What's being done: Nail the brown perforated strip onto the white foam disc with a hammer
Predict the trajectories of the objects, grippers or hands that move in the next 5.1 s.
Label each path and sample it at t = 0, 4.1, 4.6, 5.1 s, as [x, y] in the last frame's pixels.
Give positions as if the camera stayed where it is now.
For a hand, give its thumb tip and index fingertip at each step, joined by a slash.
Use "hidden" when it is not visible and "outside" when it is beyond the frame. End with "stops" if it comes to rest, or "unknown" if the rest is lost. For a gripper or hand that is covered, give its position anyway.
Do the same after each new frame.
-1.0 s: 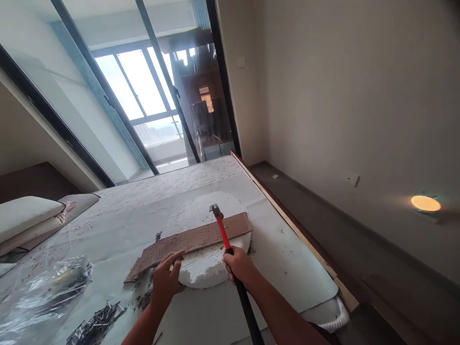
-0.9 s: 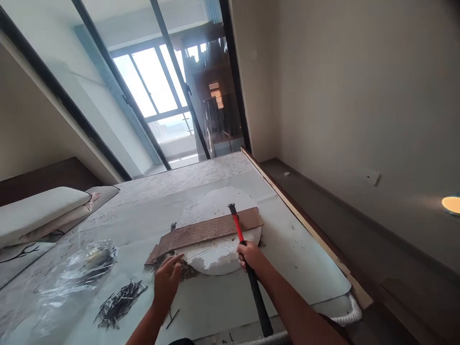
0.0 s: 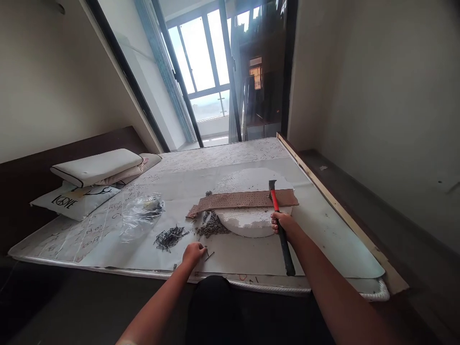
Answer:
red and black claw hammer: [279, 218] [284, 201] [284, 203] [278, 206]
steel nail: [204, 250] [273, 187] [276, 183] hidden
left hand: [204, 249]/[203, 252] [272, 189]/[272, 194] [252, 180]/[251, 179] [224, 211]/[224, 209]
right hand: [270, 216]/[273, 217] [278, 202]/[279, 201] [276, 204]/[277, 202] [270, 207]/[273, 206]

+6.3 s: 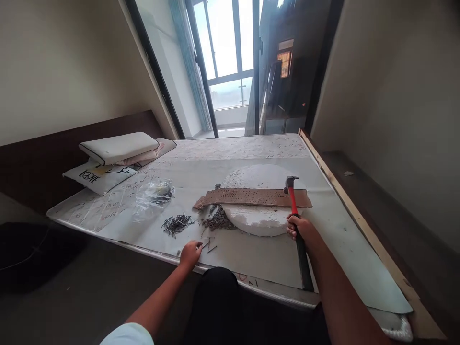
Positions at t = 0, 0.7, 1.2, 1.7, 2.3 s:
red and black claw hammer: [296, 221] [314, 217] [318, 209] [313, 203] [311, 202]
steel nail: [205, 245] [229, 223] [250, 204] [286, 183] [286, 184]
right hand: [286, 219]/[289, 218] [302, 216]/[303, 214] [309, 206]/[309, 205] [305, 203]/[303, 202] [304, 206]/[303, 204]

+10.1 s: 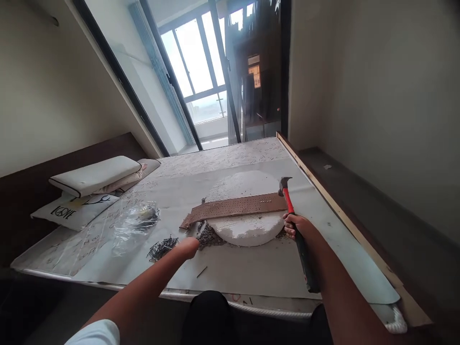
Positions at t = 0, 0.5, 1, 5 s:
red and black claw hammer: [295, 221] [296, 220] [294, 215] [279, 206]
steel nail: [198, 249] [213, 236] [230, 221] hidden
right hand: [283, 219]/[284, 216] [284, 218]/[285, 216] [284, 212]/[285, 211] [270, 209]/[270, 207]

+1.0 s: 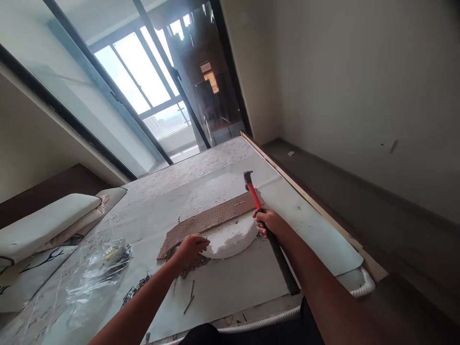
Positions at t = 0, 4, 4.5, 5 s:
red and black claw hammer: [264, 219] [250, 213] stops
steel nail: [207, 242] hidden hidden [237, 196]
right hand: [255, 219]/[256, 217] [243, 219]/[242, 216] [243, 219]/[244, 216] [245, 219]/[246, 216]

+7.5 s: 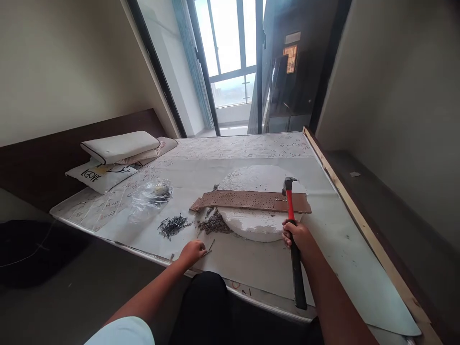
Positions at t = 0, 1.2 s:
red and black claw hammer: [293, 228] [291, 214]
steel nail: [206, 253] [289, 189]
left hand: [205, 250]/[205, 253] [294, 184]/[291, 189]
right hand: [283, 227]/[285, 224] [285, 220]/[282, 214]

